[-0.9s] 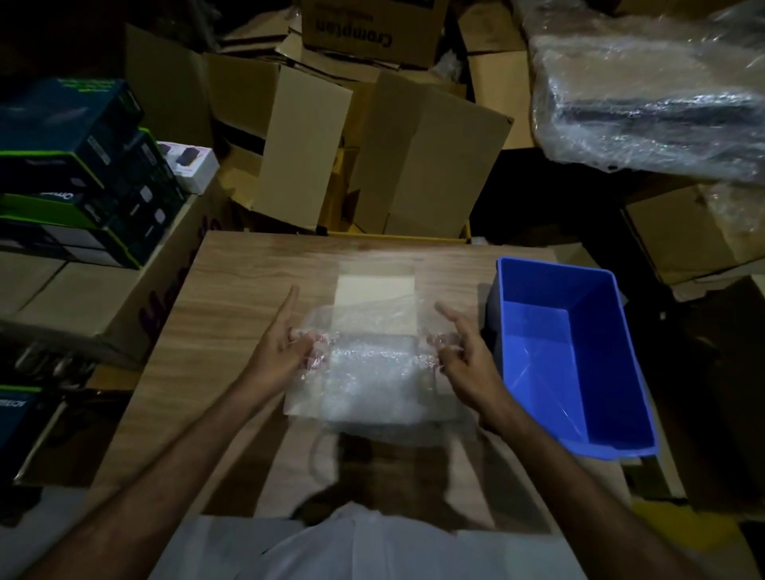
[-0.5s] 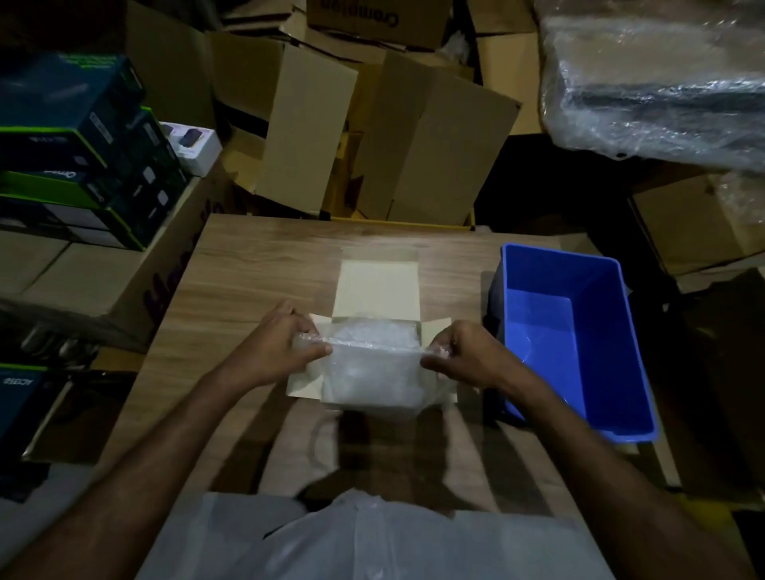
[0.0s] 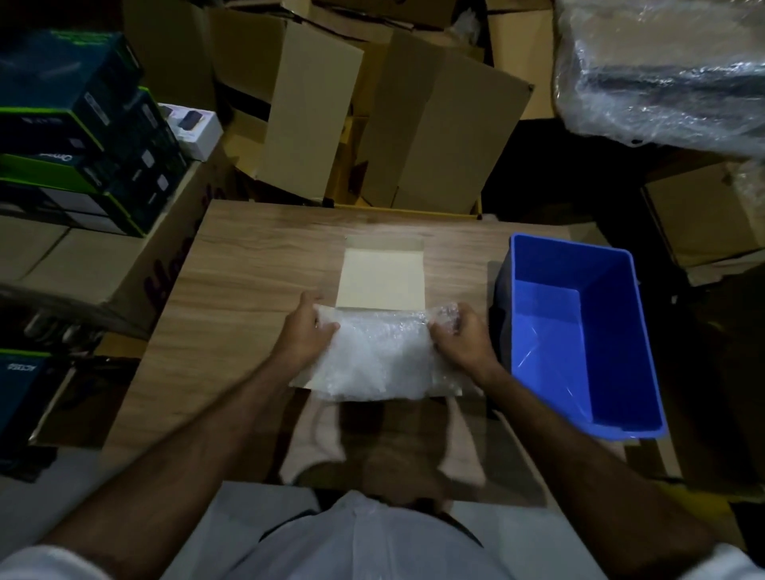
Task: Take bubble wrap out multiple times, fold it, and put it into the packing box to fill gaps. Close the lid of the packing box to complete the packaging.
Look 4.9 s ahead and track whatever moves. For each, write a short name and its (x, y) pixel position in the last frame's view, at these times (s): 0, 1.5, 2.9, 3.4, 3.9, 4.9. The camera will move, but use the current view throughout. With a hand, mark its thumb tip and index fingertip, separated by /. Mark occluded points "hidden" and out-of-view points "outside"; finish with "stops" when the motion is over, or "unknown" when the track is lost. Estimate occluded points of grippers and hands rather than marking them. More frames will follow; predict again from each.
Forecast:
left hand: (336, 323)/(322, 297) (344, 354)/(354, 316) (373, 361)/(366, 310) (327, 347)/(329, 314) (362, 366)/(355, 342) (371, 252)/(353, 196)
right hand: (430, 321)/(441, 314) (412, 362)/(395, 315) (393, 367)/(392, 312) (421, 360)/(425, 316) (387, 367)/(397, 338) (399, 273)/(422, 208)

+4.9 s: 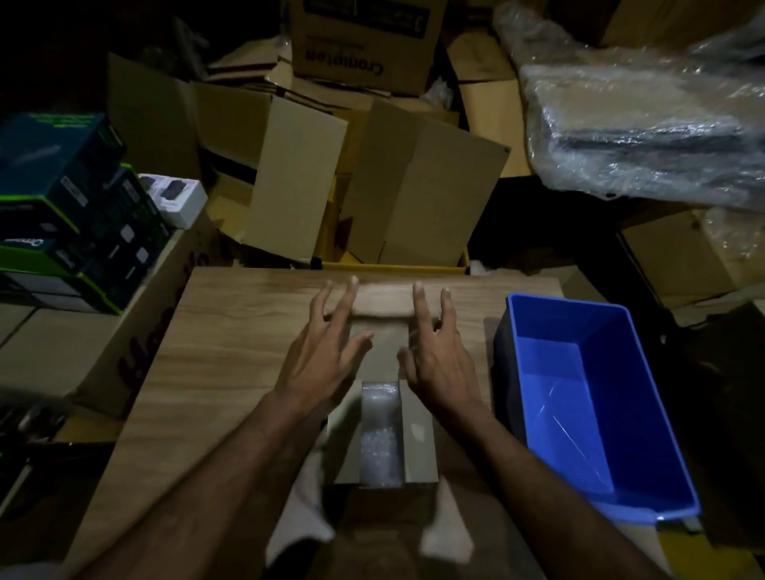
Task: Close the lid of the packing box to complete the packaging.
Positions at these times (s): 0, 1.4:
small cream cardboard packing box: (381, 419) (379, 435)
left hand: (370, 330)/(349, 274) (336, 505)/(356, 474)
right hand: (400, 349)/(422, 283) (417, 504)/(410, 472)

